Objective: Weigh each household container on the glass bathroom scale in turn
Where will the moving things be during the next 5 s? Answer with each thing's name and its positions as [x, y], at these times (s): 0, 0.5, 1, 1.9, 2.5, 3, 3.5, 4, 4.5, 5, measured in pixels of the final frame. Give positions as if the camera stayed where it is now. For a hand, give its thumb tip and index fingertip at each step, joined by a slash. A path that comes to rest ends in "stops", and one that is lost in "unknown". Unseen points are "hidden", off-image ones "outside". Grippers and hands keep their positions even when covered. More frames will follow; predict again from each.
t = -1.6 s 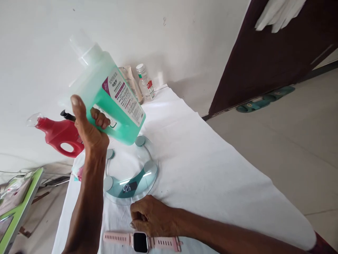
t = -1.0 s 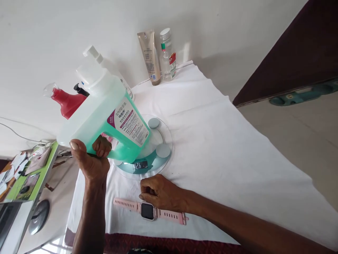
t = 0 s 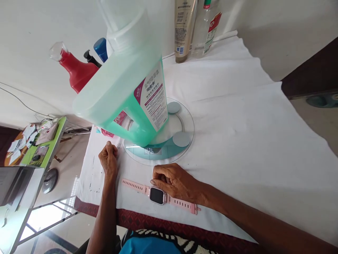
translucent jug of green liquid: [131, 88] [131, 88] [130, 54] [149, 44] stops
beige squeeze tube: [184, 28] [184, 28] [184, 28] [184, 28] [184, 28] [183, 25] outside [144, 105] [143, 108] [137, 101]
left hand: [109, 140]/[116, 153] [92, 141]/[112, 132] [76, 25]/[95, 81] [127, 22]/[131, 51] outside outside outside [140, 65]/[142, 81] [149, 99]/[151, 82] [100, 119]/[102, 121]

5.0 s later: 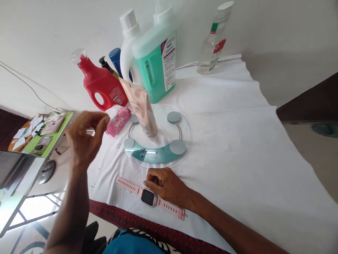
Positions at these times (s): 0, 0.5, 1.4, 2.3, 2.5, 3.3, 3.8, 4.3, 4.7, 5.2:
beige squeeze tube: [142, 108] [142, 108] [142, 108] [120, 86] [121, 86] [122, 82] stops
small clear bottle with white cap: [214, 41] [214, 41] [214, 41] [214, 41] [214, 41] [215, 37] [185, 76] [144, 118] stops
left hand: [107, 119]/[108, 120] [122, 154]/[124, 156] [157, 130]/[134, 103] [134, 90]/[120, 87] [133, 90]/[113, 84] [232, 13]/[220, 16] [201, 51]/[193, 51] [147, 113]/[142, 104] [105, 138]/[111, 141] [113, 141]/[116, 144]
right hand: [145, 183]/[151, 188] [145, 182]/[152, 187] [148, 183]/[154, 190] [149, 184]/[154, 188] [149, 186]/[154, 188] [140, 187]/[148, 184] [149, 186]/[155, 187] [147, 183]/[152, 188] stops

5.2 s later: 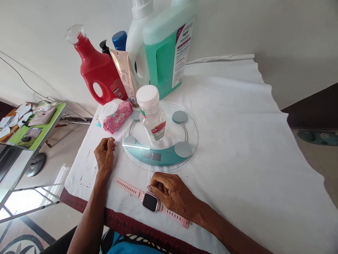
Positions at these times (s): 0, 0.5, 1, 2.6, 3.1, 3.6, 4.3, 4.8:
translucent jug of green liquid: [168, 51] [168, 51] [168, 51] [168, 51] [168, 51] [170, 50] outside [147, 102]
small clear bottle with white cap: [153, 115] [153, 115] [153, 115] hidden [217, 32] stops
left hand: [111, 138]/[115, 142] [113, 139]/[114, 141] [123, 140]/[119, 134] unknown

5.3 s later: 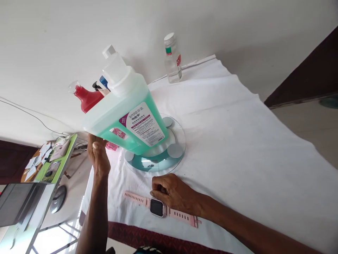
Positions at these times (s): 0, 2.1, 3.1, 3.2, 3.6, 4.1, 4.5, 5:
translucent jug of green liquid: [129, 116] [127, 113] [179, 51] [180, 52] stops
beige squeeze tube: [104, 92] [104, 92] [104, 92] [104, 92] [104, 92] [104, 92] [116, 105] [107, 103]
left hand: [97, 142]/[106, 141] [119, 118]/[116, 135] [167, 45]/[160, 70] [169, 46]/[162, 70] [172, 58]/[165, 70] [119, 94]/[105, 87] [121, 92]/[99, 90] [115, 92]/[91, 86]

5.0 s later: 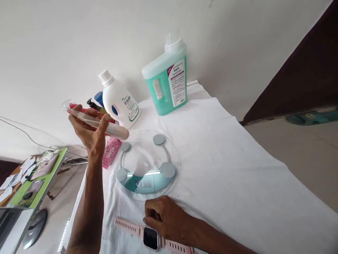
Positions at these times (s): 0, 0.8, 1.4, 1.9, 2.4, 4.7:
beige squeeze tube: [100, 125] [126, 138] [126, 138] [126, 138] [124, 138] [142, 83]
left hand: [109, 116]/[85, 108] [133, 148]/[109, 127] [102, 170]/[100, 168] [101, 170]/[101, 169] [140, 150]/[128, 136] [109, 91]/[107, 102]

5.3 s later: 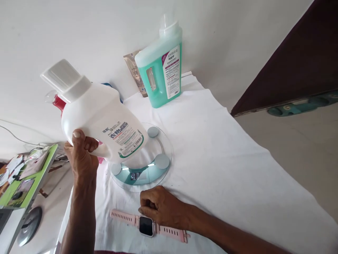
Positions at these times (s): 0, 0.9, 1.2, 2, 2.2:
white detergent jug: [103, 120] [112, 121] [112, 121] [112, 121] [111, 129]
left hand: [78, 127]/[80, 144] [80, 171]/[92, 179] [87, 169]/[95, 181] [82, 168]/[89, 161] [90, 151]/[102, 154]

